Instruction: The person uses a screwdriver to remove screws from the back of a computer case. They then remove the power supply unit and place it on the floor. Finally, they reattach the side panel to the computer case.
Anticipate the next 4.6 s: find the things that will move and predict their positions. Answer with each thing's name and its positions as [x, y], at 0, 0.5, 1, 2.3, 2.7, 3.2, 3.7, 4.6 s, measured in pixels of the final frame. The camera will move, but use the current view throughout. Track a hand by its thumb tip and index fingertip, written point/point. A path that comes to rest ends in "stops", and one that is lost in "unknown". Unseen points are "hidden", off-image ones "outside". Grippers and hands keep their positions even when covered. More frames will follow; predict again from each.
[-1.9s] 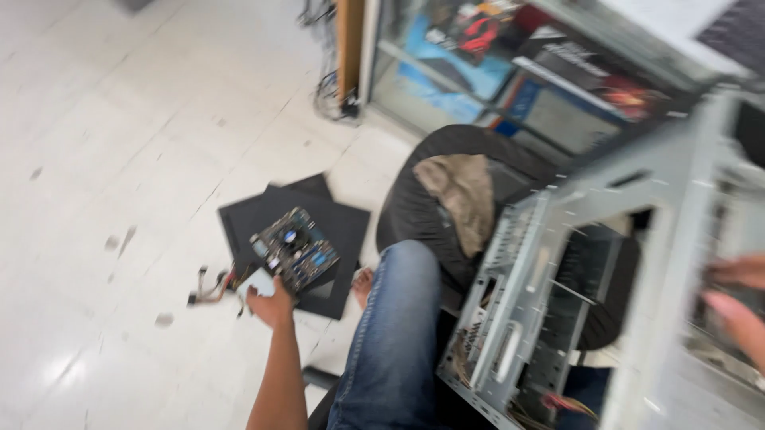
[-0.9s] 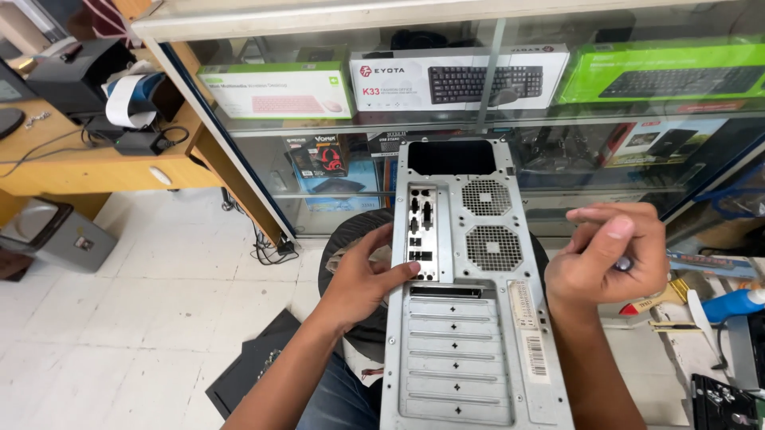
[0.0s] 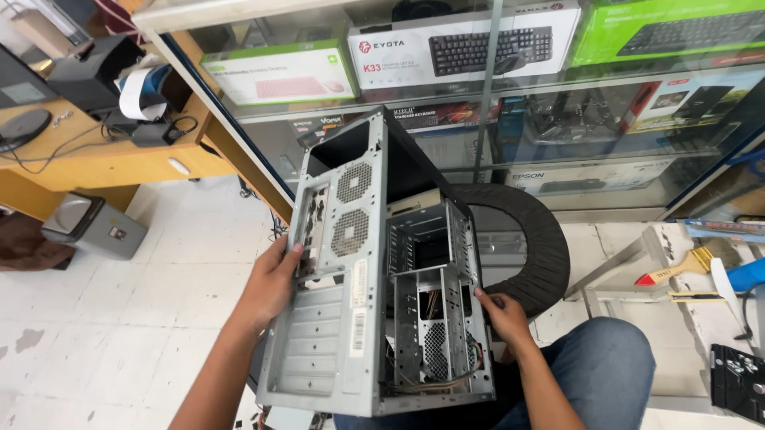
black and red computer case: [377, 269] [370, 285] [408, 274] [445, 249] [444, 250] [448, 246] [445, 239] [448, 226]
dark-handled screwdriver: [498, 303] [491, 305] [545, 298] [550, 239] [547, 238] [549, 232] [549, 231] [575, 259]
left hand: [304, 249]/[302, 237] [278, 270]/[292, 264] [303, 263]/[313, 249] [360, 249]/[357, 244] [363, 256]/[354, 245] [364, 257]/[361, 248] [346, 252]/[350, 254] [485, 250]/[459, 241]
right hand: [472, 287]/[486, 296] [471, 302]/[488, 315] [521, 294]/[539, 282] [523, 243]/[553, 237] [520, 241]/[550, 234] [522, 237]/[551, 230] [522, 235]/[553, 227] [557, 237]/[557, 256]

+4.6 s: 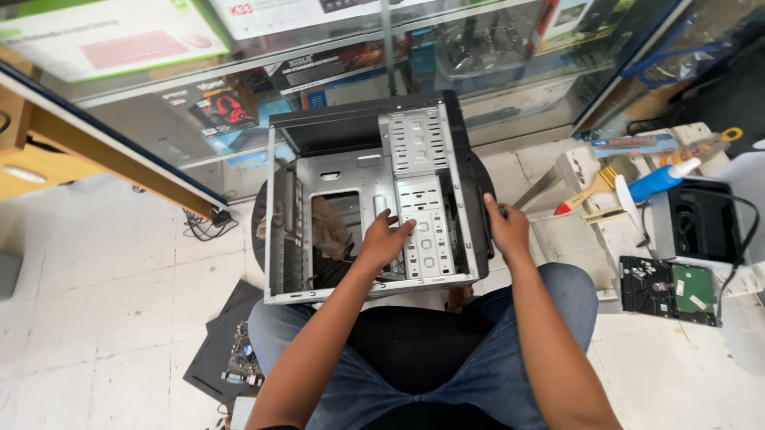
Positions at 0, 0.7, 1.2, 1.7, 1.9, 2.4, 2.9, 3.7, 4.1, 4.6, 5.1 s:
black and red computer case: [371, 201] [389, 205] [407, 197] [438, 172] [452, 173] [420, 181] [383, 182] [346, 198] [350, 201] [344, 216] [354, 217]
dark-handled screwdriver: [502, 211] hidden hidden hidden [590, 174] [511, 169] [464, 165] [468, 259] [478, 284] [459, 252] [498, 218]
left hand: [413, 220]/[386, 212] [423, 216]/[407, 225] [448, 225]/[428, 233] [427, 226]/[425, 207] [417, 221]/[414, 227] [374, 224]/[375, 225] [340, 201]/[333, 191] [296, 286]/[281, 228] [301, 304]/[296, 234] [374, 351]/[360, 282] [453, 380]/[404, 287]
right hand: [482, 193]/[485, 209] [495, 199]/[482, 227] [509, 189]/[473, 199] [577, 165]/[523, 164] [548, 147]/[530, 173] [469, 149]/[465, 178] [426, 152]/[426, 163] [417, 300]/[412, 218] [425, 294]/[426, 238] [418, 295]/[392, 226] [459, 268]/[441, 199]

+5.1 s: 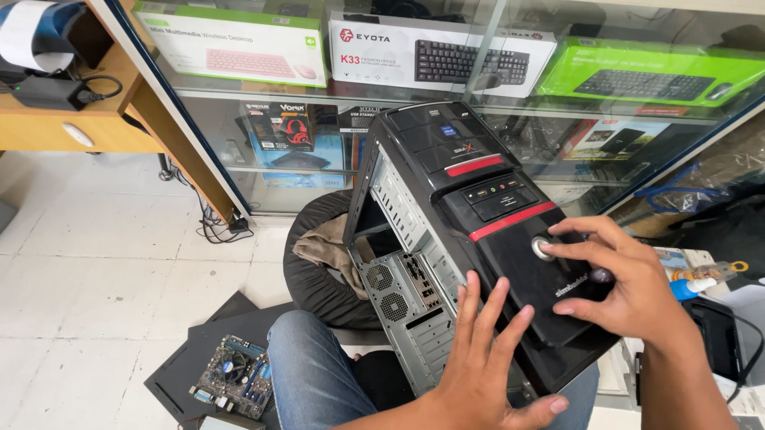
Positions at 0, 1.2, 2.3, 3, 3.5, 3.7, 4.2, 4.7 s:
black and red computer case: [472, 245] [478, 243] [485, 249] [494, 239] [499, 241] [501, 246] [481, 267] [465, 293]
dark-handled screwdriver: [601, 275] [571, 234] [588, 221] [588, 223] [597, 214] [594, 224] [560, 262] [557, 290]
left hand: [562, 403]/[528, 311] [515, 368]/[491, 309] [476, 249]/[476, 247] [476, 263]/[484, 272] [473, 267]/[474, 270] [459, 267]/[463, 269] [436, 281]/[404, 261] [431, 356]/[430, 305]
right hand: [555, 310]/[546, 249] [537, 229]/[521, 206] [545, 230]/[532, 195] [546, 219]/[540, 197] [557, 204]/[550, 192] [558, 216]/[550, 199] [546, 253]/[533, 234] [532, 278]/[521, 264]

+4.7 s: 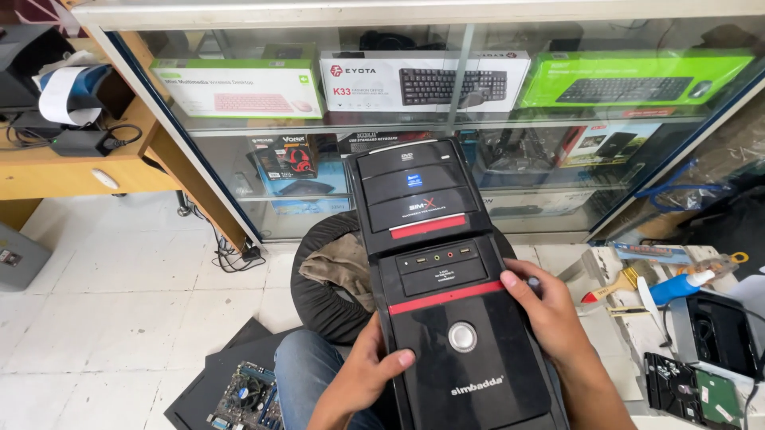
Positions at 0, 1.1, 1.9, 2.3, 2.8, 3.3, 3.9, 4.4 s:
black and red computer case: [445, 293] [433, 304] [444, 238] [435, 231] [425, 221] [434, 220] [441, 218] [440, 218]
dark-handled screwdriver: [533, 284] [509, 261] [532, 272] [510, 289] [495, 302] [513, 294] [548, 298] [546, 290]
left hand: [411, 351]/[414, 307] [414, 255]/[393, 241] [424, 291]/[371, 214] [421, 308]/[372, 253] [418, 330]/[367, 273] [450, 321]/[401, 283] [452, 311]/[403, 280] [450, 310]/[407, 281]
right hand: [506, 274]/[500, 263] [470, 264]/[478, 249] [486, 311]/[505, 235] [466, 322]/[479, 249] [463, 330]/[472, 257] [483, 316]/[495, 287] [516, 298]/[526, 250] [516, 289]/[522, 257]

